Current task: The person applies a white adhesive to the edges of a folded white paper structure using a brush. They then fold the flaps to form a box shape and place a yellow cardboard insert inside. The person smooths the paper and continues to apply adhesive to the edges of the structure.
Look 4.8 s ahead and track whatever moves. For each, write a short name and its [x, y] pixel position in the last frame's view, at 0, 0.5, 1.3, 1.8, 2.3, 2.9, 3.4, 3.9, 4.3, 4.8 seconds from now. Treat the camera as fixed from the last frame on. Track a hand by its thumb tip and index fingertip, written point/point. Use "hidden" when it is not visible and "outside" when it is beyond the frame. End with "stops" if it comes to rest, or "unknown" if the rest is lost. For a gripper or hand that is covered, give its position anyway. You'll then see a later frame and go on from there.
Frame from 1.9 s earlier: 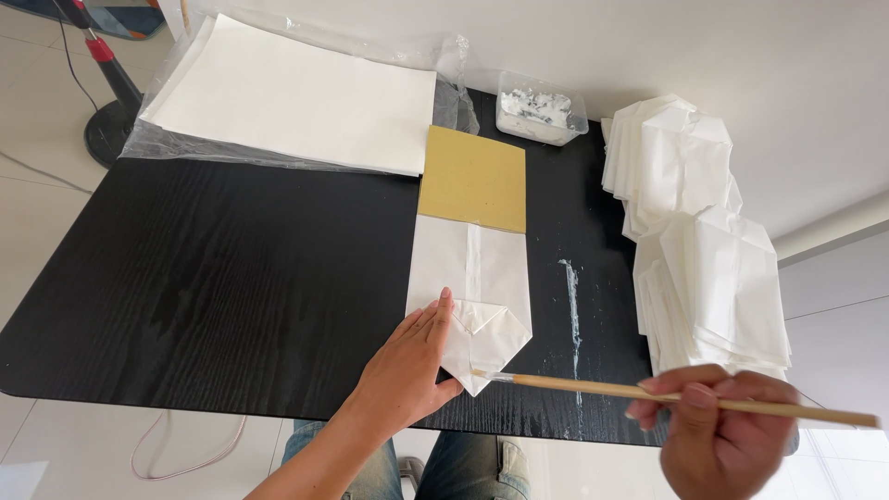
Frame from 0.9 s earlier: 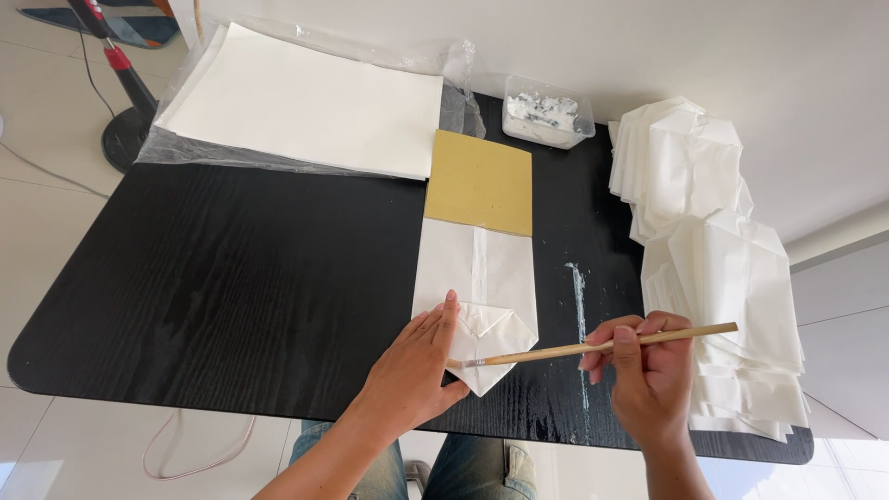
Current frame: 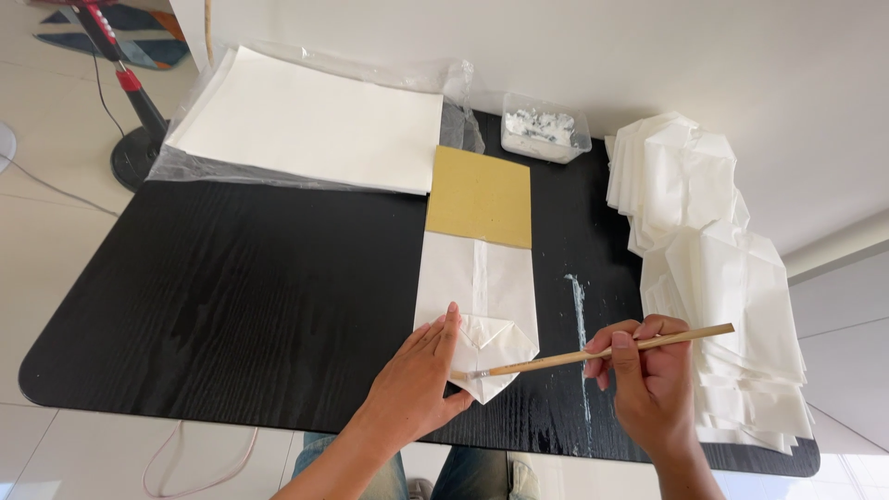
wooden glue brush: [594, 353] [588, 337] [603, 124] [651, 164] [625, 356] [649, 358] [634, 373] [629, 387] [695, 399] [637, 376]
left hand: [475, 402]/[460, 315] [477, 403]/[460, 312] [479, 360]/[452, 312] [487, 378]/[454, 311] [473, 403]/[455, 305] stops
right hand: [623, 332]/[640, 347] [613, 312]/[627, 325] [618, 119]/[616, 122] [688, 161]/[690, 167] [670, 345]/[682, 340] [679, 343]/[689, 350] [651, 356]/[656, 365] [649, 372]/[655, 378] [726, 389]/[740, 386] [655, 359]/[665, 366]

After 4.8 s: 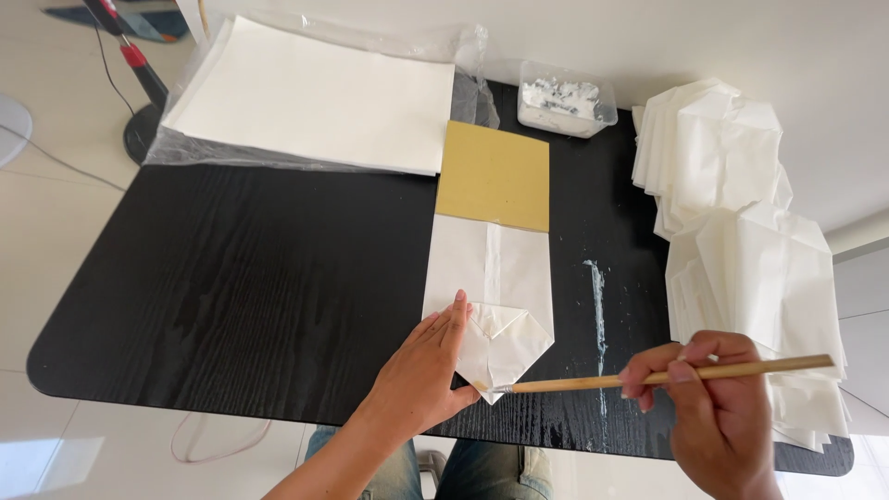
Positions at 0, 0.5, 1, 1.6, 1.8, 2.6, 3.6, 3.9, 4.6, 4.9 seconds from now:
wooden glue brush: [656, 378] [664, 354] [654, 375] [741, 355] [727, 224] [625, 118] stops
folded white paper bag: [489, 301] [486, 296] [487, 301] [493, 314] [494, 307] [505, 272] [505, 338] [506, 366] [487, 333] [483, 327]
yellow cardboard template: [493, 178] [493, 178] [493, 178] [493, 178] [493, 178] [493, 178] [493, 178] [493, 178] [487, 194] [497, 207]
left hand: [484, 399]/[466, 299] [484, 395]/[466, 301] [488, 398]/[466, 300] [486, 387]/[469, 287] [491, 366]/[469, 270] [493, 358]/[494, 248] [487, 381]/[483, 327] [509, 419]/[502, 359] [530, 373]/[501, 311] [528, 368]/[474, 304]
right hand: [677, 360]/[688, 369] [688, 344]/[697, 346] [677, 356]/[684, 365] [807, 357]/[813, 354] [780, 225]/[789, 226] [607, 144]/[627, 165] [483, 411]/[496, 343] [505, 355]/[504, 343] [538, 142]/[553, 146] [579, 187]/[573, 195]

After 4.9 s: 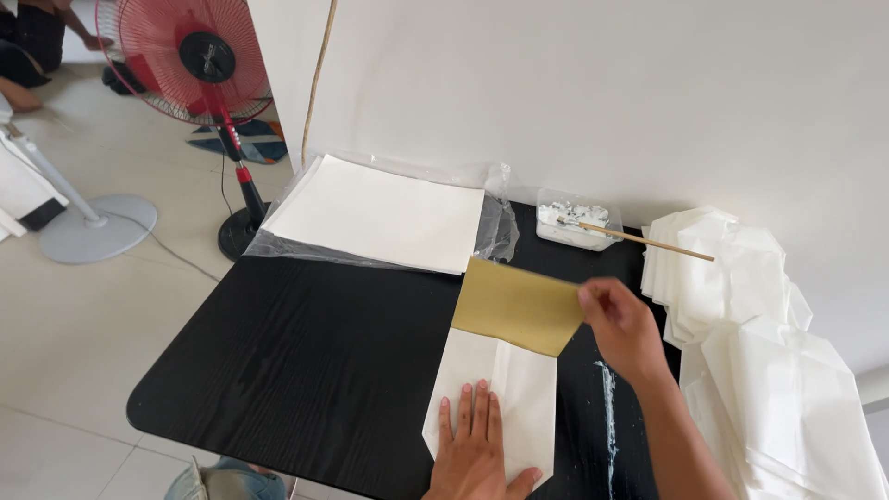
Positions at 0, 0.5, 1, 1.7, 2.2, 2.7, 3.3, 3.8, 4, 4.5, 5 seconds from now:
folded white paper bag: [493, 410] [502, 475] [490, 484] [488, 483] [447, 487] [447, 487] [447, 487] [454, 495] stops
yellow cardboard template: [517, 308] [503, 385] [502, 394] [503, 394] [504, 394] [499, 407] [496, 411] stops
left hand: [544, 468]/[491, 393] [509, 468]/[479, 409] [500, 480]/[477, 425] [504, 488]/[478, 428] outside outside outside outside outside outside outside
right hand: [585, 295]/[581, 302] [539, 445]/[539, 413] [508, 386]/[532, 322] [507, 389]/[532, 325] [512, 387]/[542, 328] [509, 400]/[535, 336] [506, 401]/[532, 335] stops

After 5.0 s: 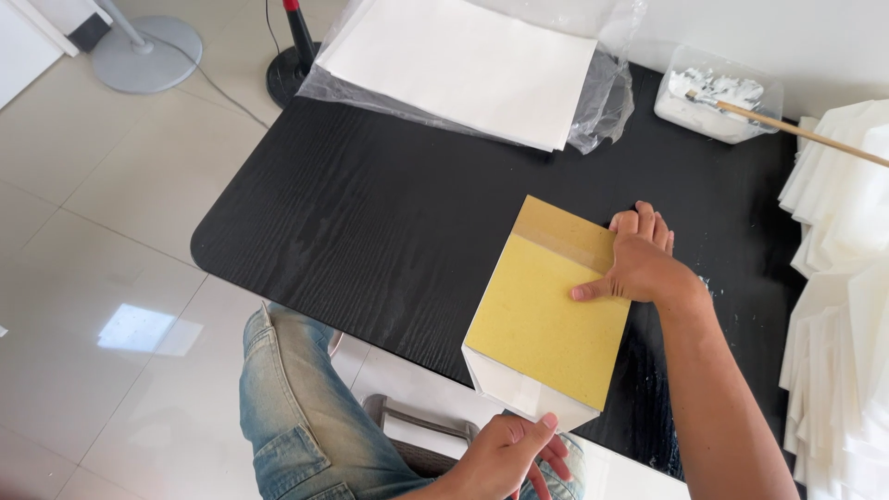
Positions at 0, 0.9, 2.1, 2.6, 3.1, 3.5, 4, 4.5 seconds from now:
folded white paper bag: [525, 393] [522, 397] hidden hidden [371, 346] [534, 366] outside outside
yellow cardboard template: [550, 304] [553, 306] [517, 290] [563, 249] [571, 240] [571, 240] [567, 251] [544, 285]
right hand: [568, 299]/[609, 234] [578, 247]/[630, 244] [552, 202]/[574, 231] [610, 179]/[639, 203] [488, 326]/[503, 230] [624, 387]/[648, 405] outside outside

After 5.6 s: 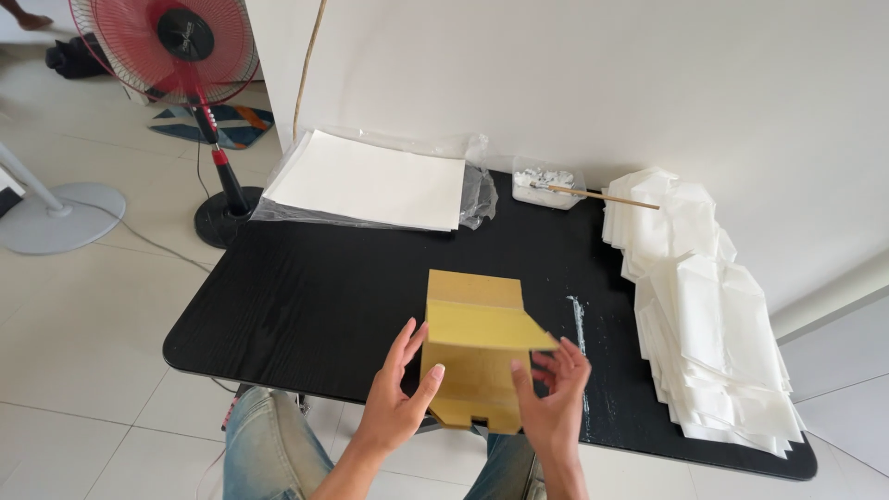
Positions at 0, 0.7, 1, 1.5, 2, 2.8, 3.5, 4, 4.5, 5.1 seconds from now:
yellow cardboard template: [479, 347] [476, 334] [482, 327] [485, 325] [485, 325] [485, 325] [485, 325] [485, 325] [492, 317] [481, 300]
white paper sheet: [369, 182] [369, 182] [369, 182] [369, 182] [370, 179] [360, 208] [384, 290] [351, 370] [321, 398] [367, 366]
left hand: [439, 369]/[413, 319] [444, 355]/[432, 311] [447, 335]/[444, 292] [374, 373]/[356, 342] [372, 391]/[349, 347] [370, 383]/[344, 342] [372, 395]/[334, 387] [330, 442]/[351, 461] [258, 409]/[250, 399] [328, 396]/[339, 422]
right hand: [517, 364]/[563, 340] [478, 347]/[516, 306] [507, 322]/[527, 305] [453, 246]/[453, 219] [441, 234]/[438, 225] [458, 230]/[455, 226] [495, 266]/[494, 265] [486, 398]/[483, 393] [510, 409]/[508, 389] [505, 355]/[503, 348]

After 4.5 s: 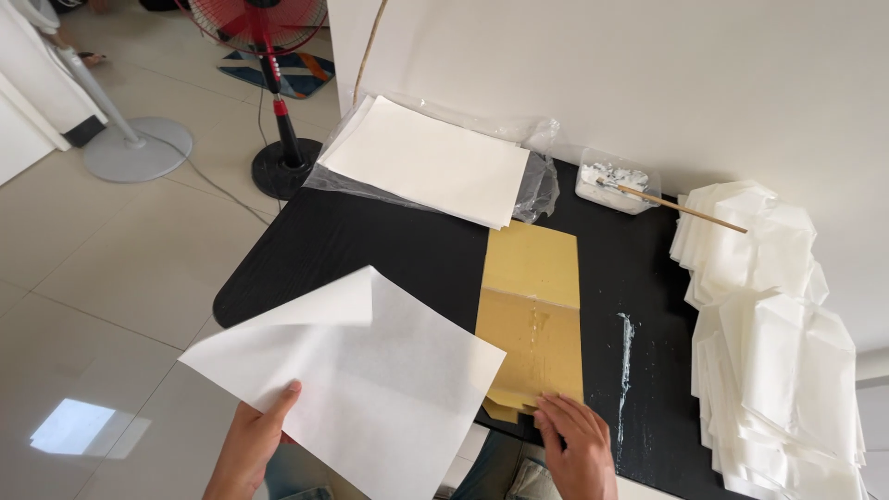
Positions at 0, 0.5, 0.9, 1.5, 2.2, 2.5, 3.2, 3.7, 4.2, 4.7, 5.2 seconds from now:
yellow cardboard template: [532, 317] [525, 301] [506, 314] [502, 311] [501, 308] [500, 306] [500, 314] [499, 312] [499, 312] [520, 304] [517, 304]
white paper sheet: [354, 375] [400, 348] [424, 348] [427, 349] [424, 350] [424, 350] [422, 349] [424, 346] [427, 348] [472, 358] [472, 347]
left hand: [295, 381]/[289, 367] [361, 375]/[368, 398] [413, 388]/[416, 396] [423, 399]/[421, 413] [434, 404]/[433, 406] unknown
right hand: [538, 419]/[539, 398] [544, 370]/[542, 362] [501, 394]/[500, 384] [496, 395]/[493, 381] [497, 387]/[493, 376] [487, 392]/[486, 377] [484, 417]/[488, 392] [494, 404]/[490, 390] [490, 409]/[488, 396] [489, 411]/[490, 396] [491, 418]/[492, 397]

